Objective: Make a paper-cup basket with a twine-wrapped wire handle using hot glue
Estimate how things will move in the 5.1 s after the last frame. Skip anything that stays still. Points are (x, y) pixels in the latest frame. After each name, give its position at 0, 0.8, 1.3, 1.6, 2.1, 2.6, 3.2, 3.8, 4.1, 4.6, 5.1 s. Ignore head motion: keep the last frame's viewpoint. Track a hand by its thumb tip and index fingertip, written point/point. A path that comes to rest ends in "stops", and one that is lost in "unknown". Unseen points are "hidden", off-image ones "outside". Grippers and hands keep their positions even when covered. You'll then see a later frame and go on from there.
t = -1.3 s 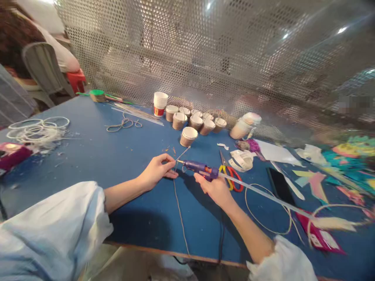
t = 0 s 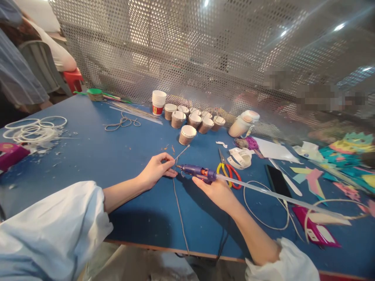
purple hot glue gun: (199, 172) (200, 172) (201, 170) (201, 170) (199, 175) (213, 162) (209, 159) stops
thin wire wrapped with trailing twine: (176, 159) (176, 160) (176, 160) (176, 160) (175, 160) (175, 159) (172, 157) (171, 155) stops
left hand: (175, 161)/(173, 162) (177, 162)/(173, 163) (178, 161)/(172, 163) (178, 161)/(173, 163) (177, 162)/(172, 163) (176, 161)/(171, 162) (172, 159)/(169, 159) (172, 158)/(167, 159) (171, 157)/(166, 158) (171, 157)/(167, 159) (171, 160)/(168, 161)
right hand: (195, 177)/(191, 178) (195, 177)/(192, 177) (196, 176)/(193, 176) (195, 177)/(192, 176) (194, 180)/(190, 177) (206, 165)/(206, 175) (209, 168)/(209, 169) (168, 169)/(171, 165) (172, 167)/(175, 166) (173, 168)/(174, 171) (173, 169)/(175, 172)

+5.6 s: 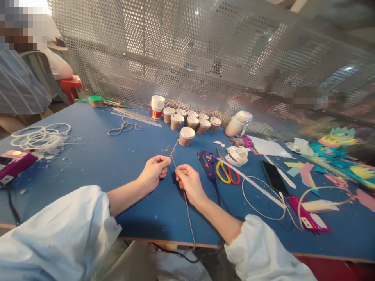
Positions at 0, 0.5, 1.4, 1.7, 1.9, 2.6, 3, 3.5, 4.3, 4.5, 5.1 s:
thin wire wrapped with trailing twine: (171, 155) (172, 155) (174, 158) (174, 159) (174, 159) (174, 161) (175, 161) (175, 162) (169, 152) (167, 151) (172, 157)
left hand: (174, 160)/(168, 162) (174, 161)/(172, 163) (175, 163)/(173, 165) (175, 164)/(171, 166) (175, 163)/(170, 164) (176, 166)/(172, 168) (177, 166)/(171, 167) (178, 168)/(173, 169) (172, 156)/(166, 159) (171, 155)/(165, 157) (172, 161)/(168, 161)
right hand: (176, 168)/(177, 172) (176, 168)/(177, 172) (176, 168)/(177, 172) (175, 169)/(177, 172) (176, 169)/(177, 172) (176, 169)/(177, 172) (176, 169)/(177, 172) (176, 168)/(177, 171) (175, 170)/(177, 172) (174, 173)/(176, 176) (212, 175)/(217, 182)

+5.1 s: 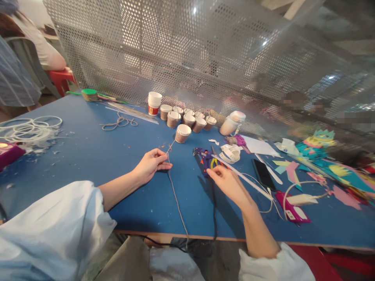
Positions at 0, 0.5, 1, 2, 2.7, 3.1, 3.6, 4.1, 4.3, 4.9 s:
purple hot glue gun: (203, 156) (204, 155) (195, 163) (193, 166) (193, 166) (193, 167) (193, 166) (193, 167) (192, 168) (194, 162)
thin wire wrapped with trailing twine: (168, 153) (168, 155) (171, 158) stops
left hand: (168, 156)/(164, 156) (168, 158)/(165, 158) (171, 160)/(168, 160) (172, 163)/(169, 162) (175, 161)/(169, 162) (174, 161)/(169, 161) stops
right hand: (207, 171)/(211, 178) (201, 161)/(200, 161) (190, 168)/(194, 178) (189, 171)/(195, 181) (189, 170)/(195, 180) (188, 172)/(195, 181) (189, 171)/(194, 180) (188, 172)/(189, 179) (188, 173)/(192, 181) (190, 167)/(195, 177)

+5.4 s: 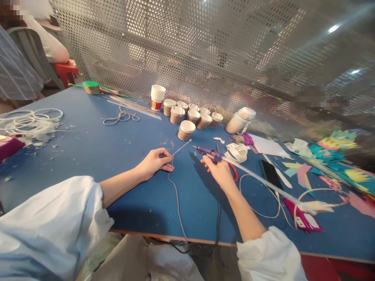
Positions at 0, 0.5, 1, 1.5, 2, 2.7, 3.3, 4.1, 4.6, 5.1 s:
right hand: (204, 157)/(203, 162) (207, 164)/(206, 164) (200, 177)/(202, 180) (172, 171)/(174, 171) (175, 166)/(177, 165) (175, 166)/(178, 169) stops

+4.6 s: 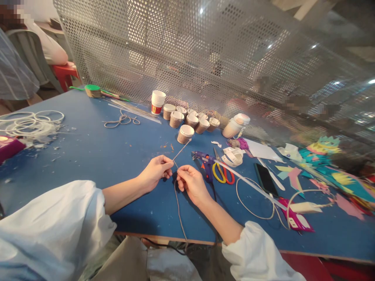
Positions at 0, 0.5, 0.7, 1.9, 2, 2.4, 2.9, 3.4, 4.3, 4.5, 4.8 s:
right hand: (177, 170)/(180, 172) (177, 170)/(180, 171) (177, 170)/(179, 172) (178, 170)/(179, 172) (178, 170)/(180, 171) (177, 170)/(179, 172) (178, 170)/(179, 172) (177, 170)/(180, 172) (174, 176)/(177, 177) (187, 162)/(187, 162) (193, 151)/(192, 157)

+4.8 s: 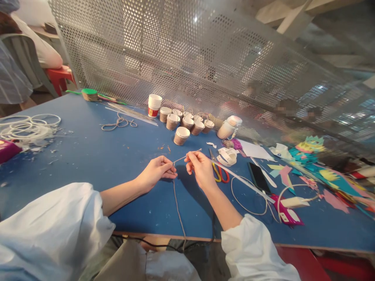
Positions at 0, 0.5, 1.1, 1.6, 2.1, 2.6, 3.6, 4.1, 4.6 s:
purple hot glue gun: (200, 159) (200, 159) (200, 159) (200, 159) (200, 159) (201, 159) (206, 173) (187, 160) (191, 163)
thin wire wrapped with trailing twine: (175, 162) (179, 162) (178, 162) (170, 150) (168, 147) (169, 151) (163, 149) (164, 154) (169, 157)
left hand: (176, 164)/(171, 166) (172, 168)/(171, 168) (172, 165)/(169, 167) (164, 154)/(163, 157) (162, 152)/(160, 153) (163, 154)/(160, 155) (159, 141)/(161, 141) (161, 155)/(157, 153) (163, 159)/(162, 158)
right hand: (189, 151)/(188, 157) (193, 151)/(191, 157) (193, 155)/(187, 159) (181, 166)/(178, 170) (206, 179)/(218, 188) (196, 165)/(198, 165) (194, 188)/(196, 185) (179, 166)/(181, 172) (186, 168)/(188, 177)

